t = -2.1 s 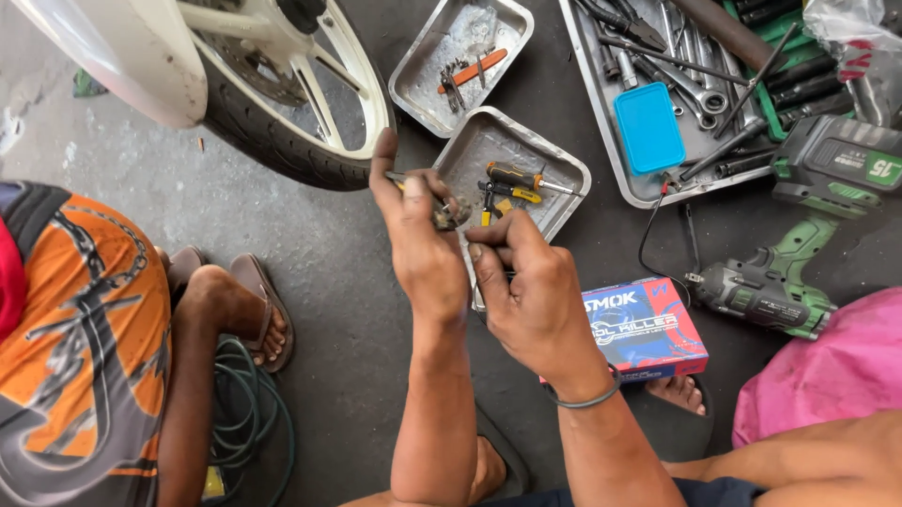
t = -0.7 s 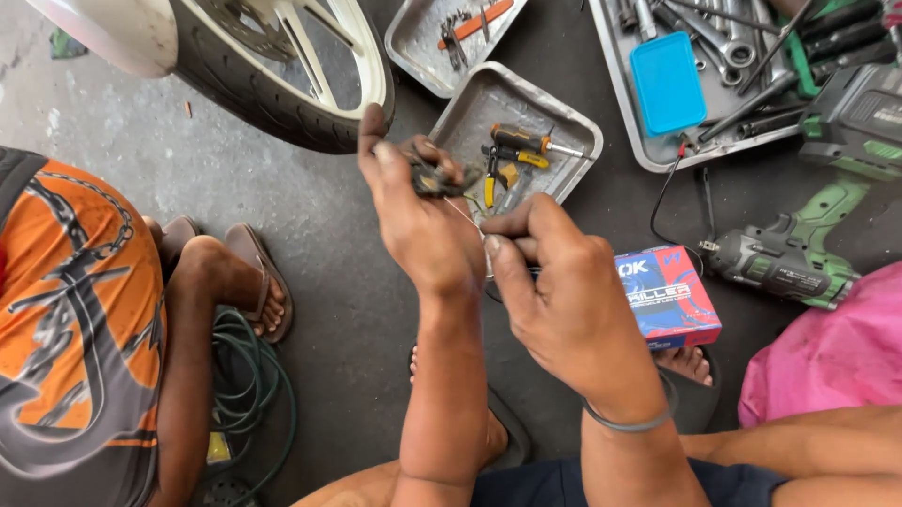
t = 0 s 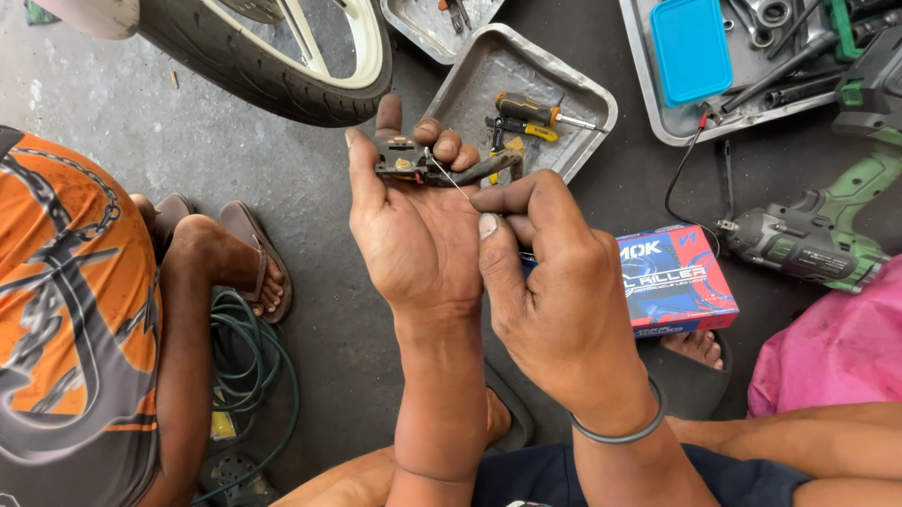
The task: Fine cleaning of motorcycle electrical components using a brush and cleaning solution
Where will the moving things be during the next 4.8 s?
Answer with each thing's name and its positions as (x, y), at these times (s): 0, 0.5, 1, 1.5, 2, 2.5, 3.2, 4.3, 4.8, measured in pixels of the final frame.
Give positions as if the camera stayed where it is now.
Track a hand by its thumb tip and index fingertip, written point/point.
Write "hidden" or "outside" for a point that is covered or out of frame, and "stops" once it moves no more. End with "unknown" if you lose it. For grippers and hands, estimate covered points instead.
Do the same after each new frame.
black switch contact plate with wire harness: (403, 158) (402, 154) (404, 156) (390, 155) (428, 163) (421, 155) (348, 195) (412, 150) (435, 138)
blue-cased cleaning needle set: (524, 258) (524, 255) (524, 255) (517, 271) (526, 255) (520, 253) (410, 273) (508, 295) (523, 288)
left hand: (352, 143)/(392, 101) (342, 142)/(378, 96) (352, 141)/(373, 89) (353, 155)/(339, 83) (389, 152)/(395, 78) (380, 144)/(378, 67) (319, 188)/(301, 134) (387, 138)/(362, 92) (412, 122)/(386, 81)
right hand: (492, 229)/(490, 213) (492, 224)/(485, 209) (493, 225)/(486, 210) (476, 245)/(463, 228) (484, 228)/(477, 211) (477, 223)/(470, 207) (406, 246)/(393, 236) (468, 201)/(450, 194) (490, 188)/(471, 183)

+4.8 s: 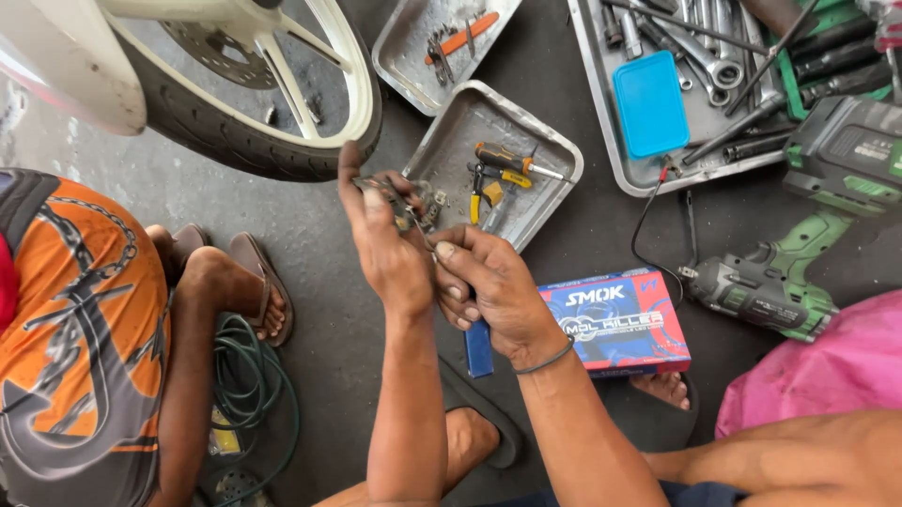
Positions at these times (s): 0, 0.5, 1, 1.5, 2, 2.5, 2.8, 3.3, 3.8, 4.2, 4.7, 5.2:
black switch contact plate with wire harness: (393, 201) (418, 199) (417, 201) (399, 192) (407, 204) (409, 205) (415, 204) (418, 206) (421, 205) (407, 204) (363, 168) (427, 188)
blue-cased cleaning needle set: (476, 341) (482, 332) (482, 330) hidden hidden hidden hidden hidden hidden (481, 329) (492, 324) (529, 264)
left hand: (367, 193)/(348, 149) (400, 191)/(382, 142) (398, 186)/(384, 144) (376, 181)/(355, 142) (384, 188)/(367, 154) (384, 191)/(366, 157) (392, 187)/(370, 151) (395, 186)/(374, 152) (397, 186)/(376, 150) (385, 190)/(365, 154) (339, 151)/(325, 121) (442, 198)/(445, 140)
right hand: (445, 247)/(429, 241) (461, 233)/(443, 224) (460, 233)/(445, 226) (438, 244)/(428, 236) (438, 246)/(431, 237) (446, 248)/(434, 238) (445, 239)/(433, 229) (448, 236)/(436, 229) (447, 235)/(438, 230) (451, 240)/(436, 233) (454, 244)/(442, 235) (543, 215)/(541, 201)

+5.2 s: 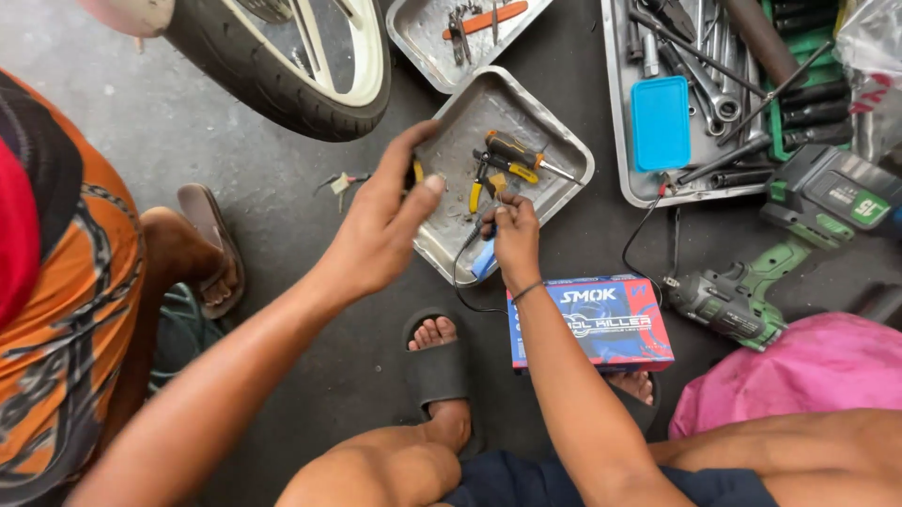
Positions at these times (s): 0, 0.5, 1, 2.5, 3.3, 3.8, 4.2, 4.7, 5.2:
black switch contact plate with wire harness: (414, 172) (351, 220) (328, 215) (394, 225) (369, 250) (365, 266) (374, 280) stops
blue-cased cleaning needle set: (486, 258) (491, 237) (537, 199) stops
left hand: (432, 184)/(433, 122) (343, 212)/(349, 177) (315, 215)/(333, 169) (357, 210)/(382, 176) (357, 264)/(322, 193) (367, 295)/(320, 214) (375, 309)/(328, 234) (382, 309)/(337, 239) (385, 310)/(344, 235)
right hand: (503, 208)/(500, 195) (490, 210)/(490, 200) (434, 155)/(438, 155) (416, 240)/(424, 233) (415, 265)/(421, 262) (411, 288)/(422, 284) (417, 291)/(434, 285) (430, 290)/(437, 290) (423, 285)/(432, 282)

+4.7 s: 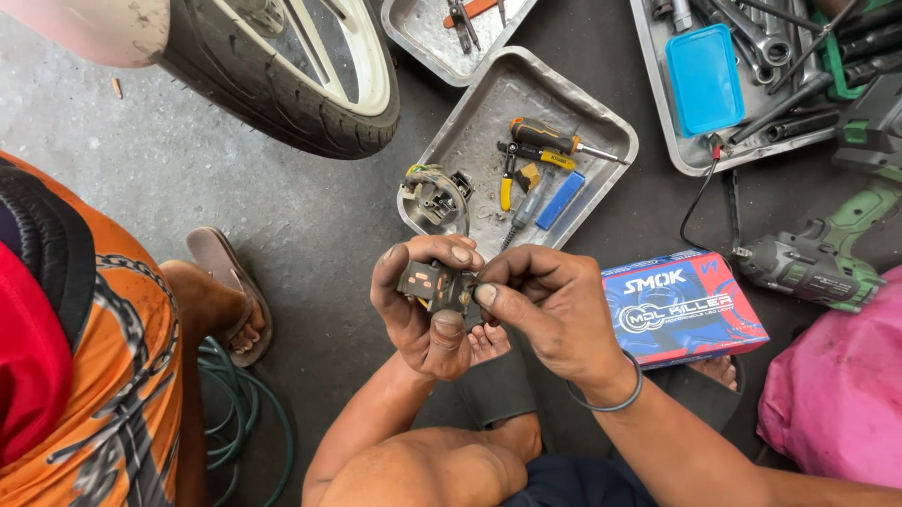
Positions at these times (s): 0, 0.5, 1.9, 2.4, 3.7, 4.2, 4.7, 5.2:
black switch contact plate with wire harness: (440, 287) (439, 285) (457, 291) (444, 284) (429, 253) (435, 256) (433, 270) (435, 270)
left hand: (445, 318)/(395, 244) (449, 318)/(403, 240) (492, 263)/(500, 251) (483, 266)/(482, 251) (375, 252)/(389, 225) (382, 259)/(391, 245) (397, 281)/(385, 271) (395, 268)/(389, 254)
right hand: (485, 295)/(490, 294) (482, 290)/(490, 286) (502, 263)/(497, 265) (501, 259)/(494, 266) (493, 261)/(480, 278) (486, 259)/(475, 273) (486, 264)/(473, 281) (486, 271)/(473, 280)

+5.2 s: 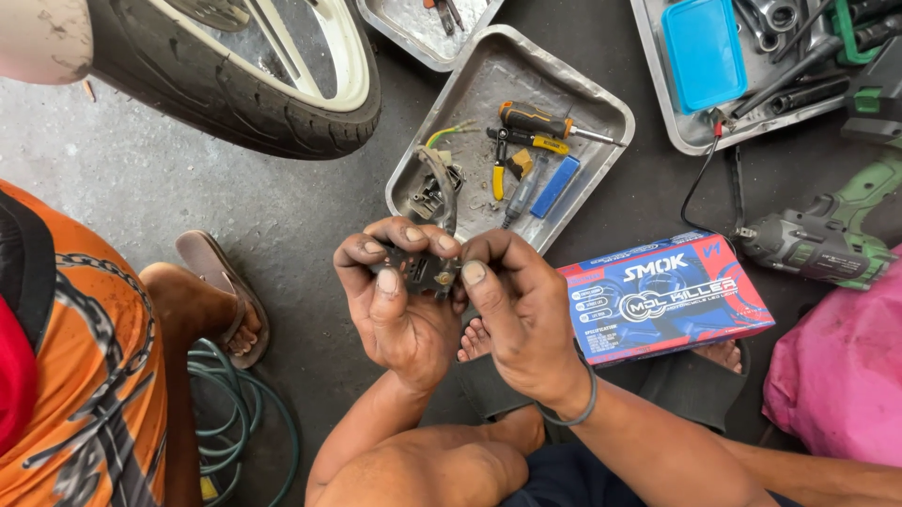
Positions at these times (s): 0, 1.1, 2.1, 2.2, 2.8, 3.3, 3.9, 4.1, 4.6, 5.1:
black switch contact plate with wire harness: (421, 270) (419, 285) (425, 264) (410, 251) (423, 234) (418, 252) (433, 269) (440, 259) (411, 269) (411, 269)
left hand: (380, 269)/(373, 255) (416, 303)/(374, 246) (482, 290)/(432, 237) (459, 275)/(414, 222) (419, 227)/(433, 203) (411, 245)/(420, 231) (424, 252)/(406, 244) (441, 249)/(405, 240) (494, 259)/(482, 244) (554, 215)/(532, 215)
right hand: (474, 270)/(462, 279) (473, 266)/(449, 255) (466, 259)/(435, 262) (468, 244)/(449, 245) (467, 143)/(472, 150) (476, 141)/(458, 143) (597, 175)/(596, 164) (559, 178)/(563, 163) (599, 172)/(601, 167) (575, 186)/(574, 175)

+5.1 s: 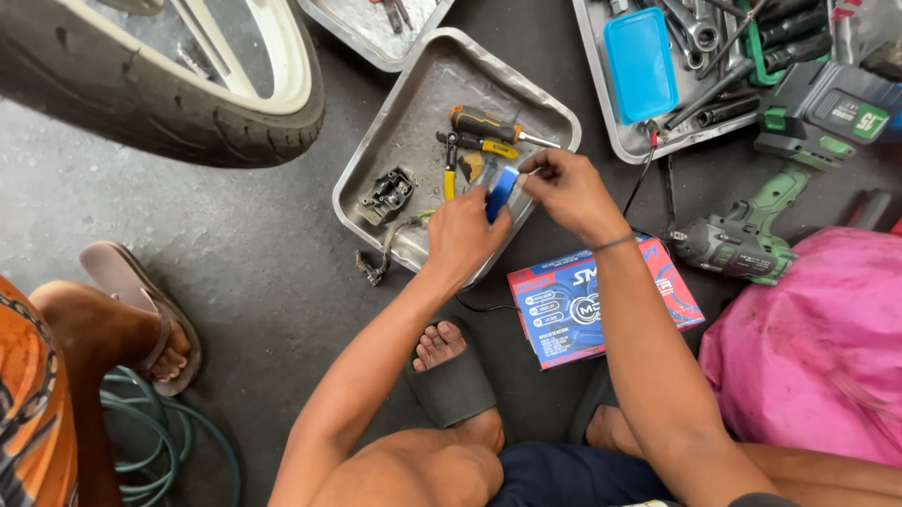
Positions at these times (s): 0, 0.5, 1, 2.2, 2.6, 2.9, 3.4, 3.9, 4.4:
blue-cased cleaning needle set: (500, 193) (461, 241) (439, 261) (474, 321) (473, 285) (481, 275) (497, 286) (518, 276) (517, 329)
left hand: (507, 213)/(484, 212) (479, 258)/(439, 197) (462, 265)/(436, 230) (433, 265)/(421, 262) (413, 209)/(433, 202) (451, 220)/(468, 221) (470, 238)/(485, 238) (488, 241)/(507, 243) (432, 264)/(448, 217)
right hand: (526, 184)/(525, 173) (466, 228)/(454, 203) (455, 238)/(441, 216) (473, 223)/(451, 210) (466, 234)/(448, 231) (479, 234)/(475, 246) (480, 274)/(477, 283) (503, 266)/(500, 283) (519, 325)/(464, 254)

